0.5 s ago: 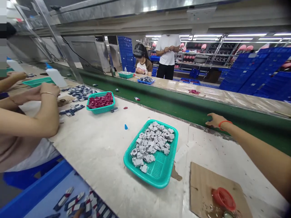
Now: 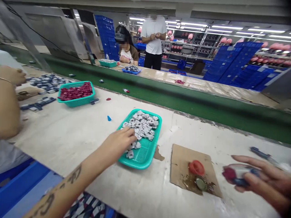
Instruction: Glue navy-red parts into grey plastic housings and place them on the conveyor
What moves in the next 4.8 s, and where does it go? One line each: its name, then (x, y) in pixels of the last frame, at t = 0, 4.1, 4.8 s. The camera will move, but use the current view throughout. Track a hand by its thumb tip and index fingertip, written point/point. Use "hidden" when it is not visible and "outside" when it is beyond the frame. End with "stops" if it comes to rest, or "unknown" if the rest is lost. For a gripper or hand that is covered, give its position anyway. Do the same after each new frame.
navy-red plastic part: (126, 91) (252, 184) (221, 185)
left hand: (128, 143)/(133, 144) (144, 141)/(147, 141) (181, 206)/(176, 191)

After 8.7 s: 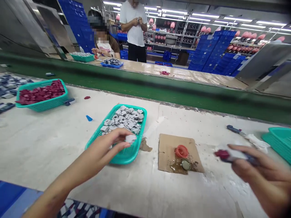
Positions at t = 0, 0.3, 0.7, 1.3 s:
navy-red plastic part: (235, 156) (199, 165) (192, 166) (200, 165)
grey plastic housing: (130, 139) (159, 184) (162, 192) (161, 191)
left hand: (129, 143)/(133, 138) (158, 185)/(158, 186) (163, 193)/(162, 183) (167, 194)/(161, 175)
right hand: (233, 156)/(227, 147) (200, 168)/(196, 158) (194, 171)/(189, 161) (203, 170)/(200, 161)

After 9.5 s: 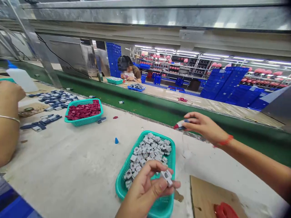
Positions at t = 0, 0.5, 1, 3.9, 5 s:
navy-red plastic part: (181, 125) outside outside hidden hidden
grey plastic housing: (167, 177) outside outside hidden hidden
right hand: (181, 122)/(180, 117) outside outside (143, 115)/(144, 111) unknown

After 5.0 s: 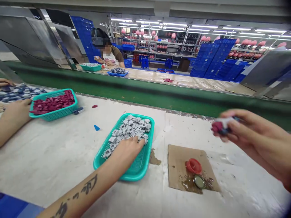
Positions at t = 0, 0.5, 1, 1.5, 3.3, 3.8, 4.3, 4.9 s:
navy-red plastic part: hidden (231, 190) (214, 184) (209, 181) hidden outside hidden hidden
grey plastic housing: hidden (180, 197) (192, 206) (186, 202) (190, 212) outside hidden hidden
pile of assembled navy-red-grey parts: hidden hidden (112, 216) (112, 216) (112, 216) (112, 216) (112, 216) outside
left hand: (132, 144)/(141, 147) (177, 191)/(171, 187) (195, 208)/(184, 196) (191, 206)/(182, 199) outside/(194, 202) outside outside outside

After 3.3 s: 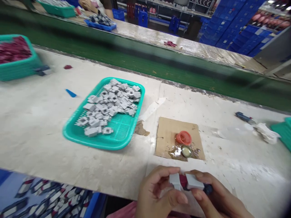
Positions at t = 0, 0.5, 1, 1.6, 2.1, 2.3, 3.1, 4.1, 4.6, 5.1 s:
grey plastic housing: (175, 182) outside outside hidden hidden hidden hidden hidden hidden hidden
pile of assembled navy-red-grey parts: (52, 199) (52, 199) (52, 199) outside outside outside outside outside outside outside
left hand: (194, 198)/(181, 172) outside outside (51, 212)/(44, 197) (17, 209)/outside outside outside outside outside outside

